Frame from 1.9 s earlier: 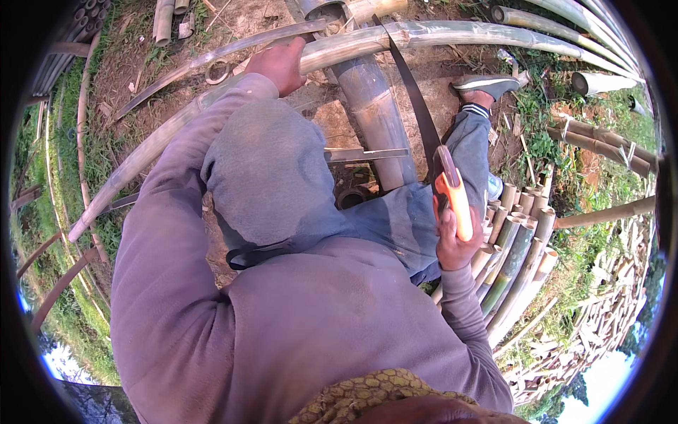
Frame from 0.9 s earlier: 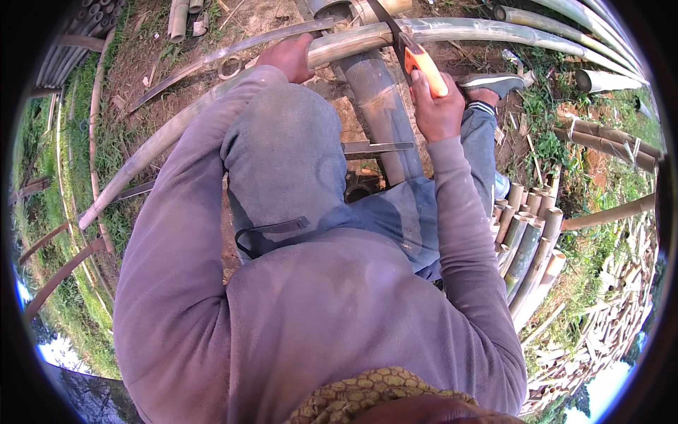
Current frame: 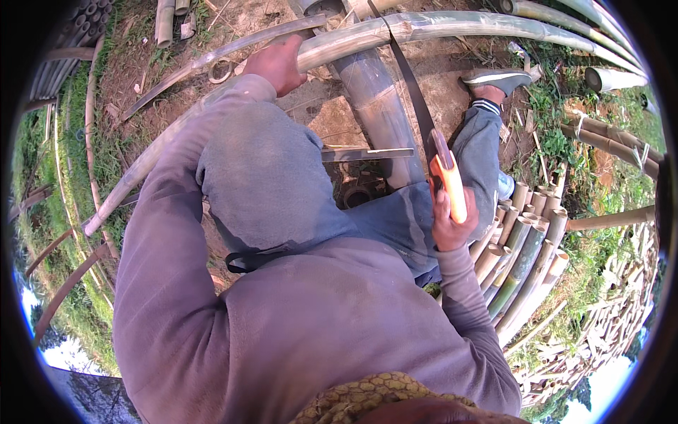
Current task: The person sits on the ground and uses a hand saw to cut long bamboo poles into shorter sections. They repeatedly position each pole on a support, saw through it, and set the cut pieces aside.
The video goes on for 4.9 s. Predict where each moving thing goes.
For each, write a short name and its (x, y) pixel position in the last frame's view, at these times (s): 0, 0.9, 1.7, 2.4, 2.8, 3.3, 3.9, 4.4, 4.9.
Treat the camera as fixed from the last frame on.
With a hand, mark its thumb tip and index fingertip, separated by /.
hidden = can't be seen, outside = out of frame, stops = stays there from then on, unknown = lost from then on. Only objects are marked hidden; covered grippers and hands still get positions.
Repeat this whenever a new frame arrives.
hand saw with orange handle: (428, 129) (413, 68) (439, 77) (424, 60) (424, 60) (424, 60) (424, 60) (424, 60) (440, 92)
shorter bamboo pole section: (212, 101) (211, 95) (212, 98) (223, 114) (221, 75) outside outside outside outside
left hand: (300, 73)/(296, 46) (301, 64)/(296, 34) (299, 68)/(291, 38) (157, 146)/(167, 143) (168, 84)/(178, 77) outside (206, 49)/(228, 41) outside (354, 32)/(361, 14)
right hand: (438, 190)/(445, 185) (422, 112)/(430, 111) (423, 139)/(440, 131) (371, 61)/(362, 22) (481, 118)/(491, 85) (414, 207)/(440, 172) (208, 32)/(224, 27) (338, 146)/(345, 127) (414, 126)/(434, 128)

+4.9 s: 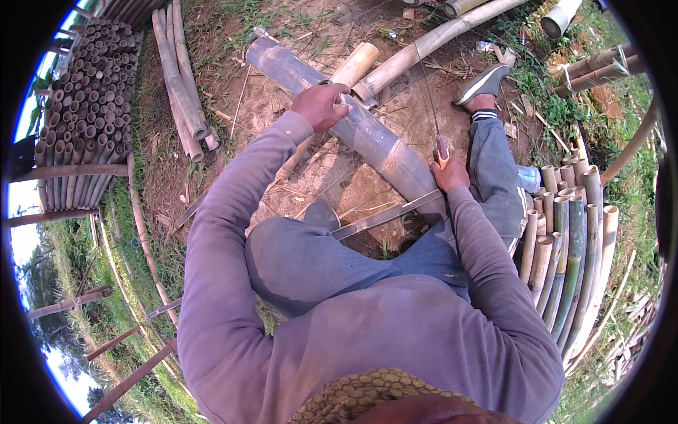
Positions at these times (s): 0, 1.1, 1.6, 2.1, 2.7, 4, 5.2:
hand saw with orange handle: (436, 127) (444, 116) (422, 117) (388, 119) stops
long bamboo pole: (450, 30) (458, 8) (313, 151) (332, 121) (289, 177) (264, 151) (274, 140)
long bamboo measuring strip: (344, 232) (344, 232) (344, 232) (344, 232) (344, 232) (257, 274) (226, 215)
shorter dark bamboo strip: (191, 212) (191, 212) (191, 212) (191, 212) (212, 184) (218, 167) (218, 167)
left hand: (346, 110)/(344, 92) (293, 124)/(289, 89) (186, 325)/(170, 331) (181, 270)/(184, 259) (185, 287)/(190, 282) (221, 285)/(231, 291) (181, 263)/(178, 248)
right hand: (432, 165)/(449, 158) (449, 143)/(457, 140) (401, 56)/(384, 67) (277, 190)/(273, 170) (288, 122)/(278, 112) (283, 148)/(259, 129) (306, 163)/(292, 150)

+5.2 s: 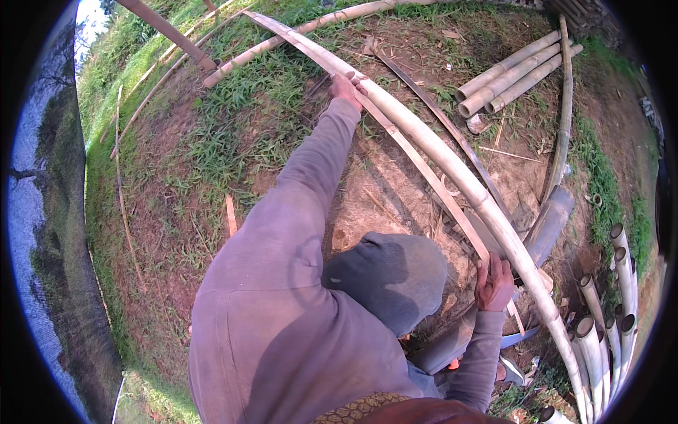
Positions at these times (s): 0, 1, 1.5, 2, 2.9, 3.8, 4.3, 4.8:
hand saw with orange handle: (511, 340) (511, 340) (487, 339) (492, 364) (467, 352) (469, 352) (465, 370) (491, 377)
long bamboo pole: (503, 233) (534, 280) (534, 279) (539, 287) (537, 294) (539, 293) (542, 297) (538, 289)
long bamboo measuring strip: (397, 136) (493, 196) (514, 234) (497, 214) (487, 214) (491, 217) (496, 223) (424, 259)
left hand: (332, 75)/(352, 72) (468, 216)/(492, 198) (465, 202)/(482, 185) (467, 202)/(485, 187) (467, 205)/(486, 192) (470, 203)/(488, 190) (473, 205)/(492, 193) (412, 251)/(423, 247)
right hand: (480, 265)/(493, 252) (501, 236)/(516, 227) (457, 351)/(462, 360) (456, 386)/(468, 387) (424, 383)/(439, 383) (431, 382)/(446, 379) (433, 404)/(447, 402) (448, 400)/(468, 401)

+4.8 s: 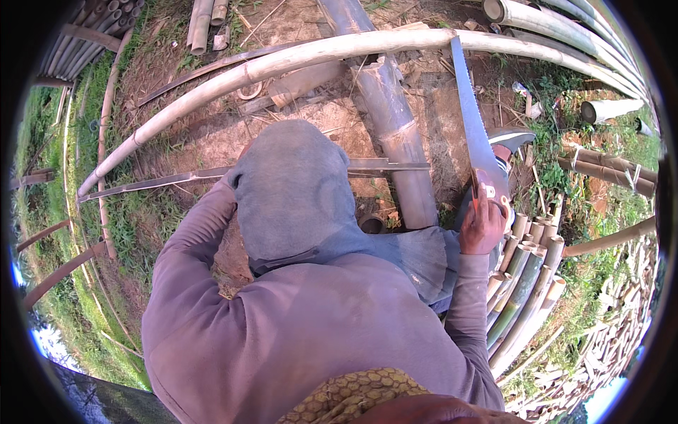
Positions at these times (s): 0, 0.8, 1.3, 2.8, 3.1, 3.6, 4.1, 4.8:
hand saw with orange handle: (478, 143) (451, 121) (440, 126) (435, 154) (429, 117) (419, 97) (428, 91) (425, 68)
long bamboo pole: (397, 40) (408, 68) (420, 64) (410, 66) (415, 65) (412, 65) (410, 61) (405, 63)
long bamboo measuring strip: (217, 172) (170, 209) stops
left hand: (280, 158)/(283, 145) (308, 106)/(301, 82) (388, 67)/(358, 56) (392, 70)/(358, 65) (392, 67)/(360, 58) (389, 71)/(357, 53) (314, 97)/(316, 67) (318, 94)/(319, 64)
right hand: (476, 205)/(490, 186) (454, 185)/(482, 170) (447, 180)/(461, 165) (447, 211)/(460, 193) (437, 170)/(451, 152) (425, 147)/(442, 129) (438, 144)/(451, 127) (439, 114)/(446, 101)

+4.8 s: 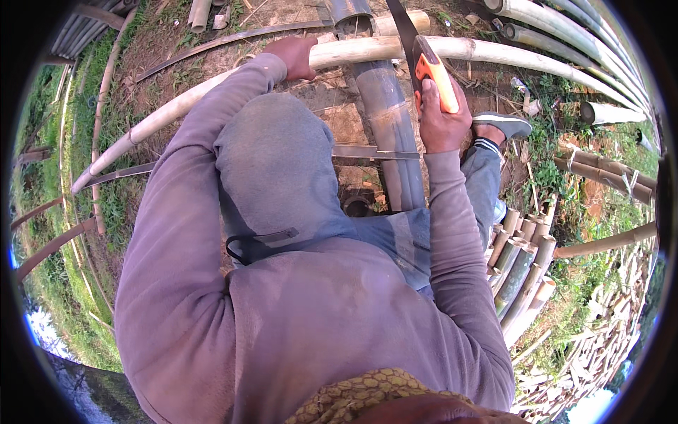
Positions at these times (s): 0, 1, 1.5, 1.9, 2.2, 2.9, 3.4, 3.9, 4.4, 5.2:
hand saw with orange handle: (411, 45) (427, 130) (431, 147) (412, 65) (422, 102) (408, 44) (408, 41) (403, 31) (412, 67) (409, 70)
right hand: (427, 94)/(435, 83) (436, 190)/(450, 171) (437, 207)/(452, 186) (427, 117)/(440, 102) (436, 162)/(448, 146) (416, 79)/(429, 68) (424, 80)/(431, 81) (416, 71)/(426, 72) (424, 125)/(431, 123) (423, 126)/(428, 124)

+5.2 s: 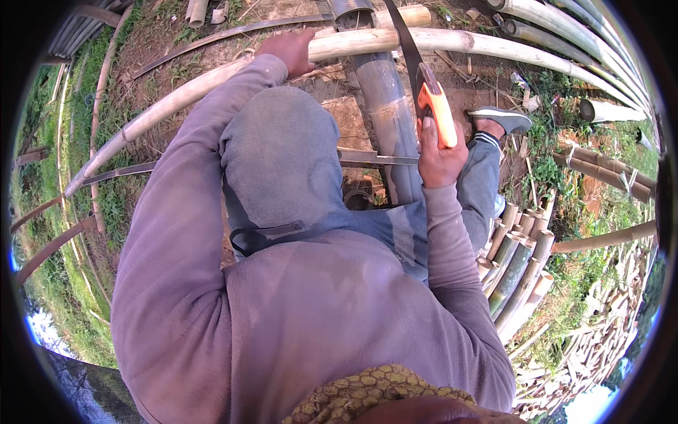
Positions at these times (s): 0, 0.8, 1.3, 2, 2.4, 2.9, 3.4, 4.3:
hand saw with orange handle: (414, 66) (427, 123) (428, 124) (411, 39) (432, 123) (431, 127) (426, 118) (407, 26)
right hand: (426, 122)/(432, 120) (437, 180)/(440, 178) (436, 191)/(442, 185) (431, 67)/(438, 57) (448, 172)/(460, 153) (446, 184)/(459, 163) (441, 174)/(454, 154) (418, 52)/(429, 40)

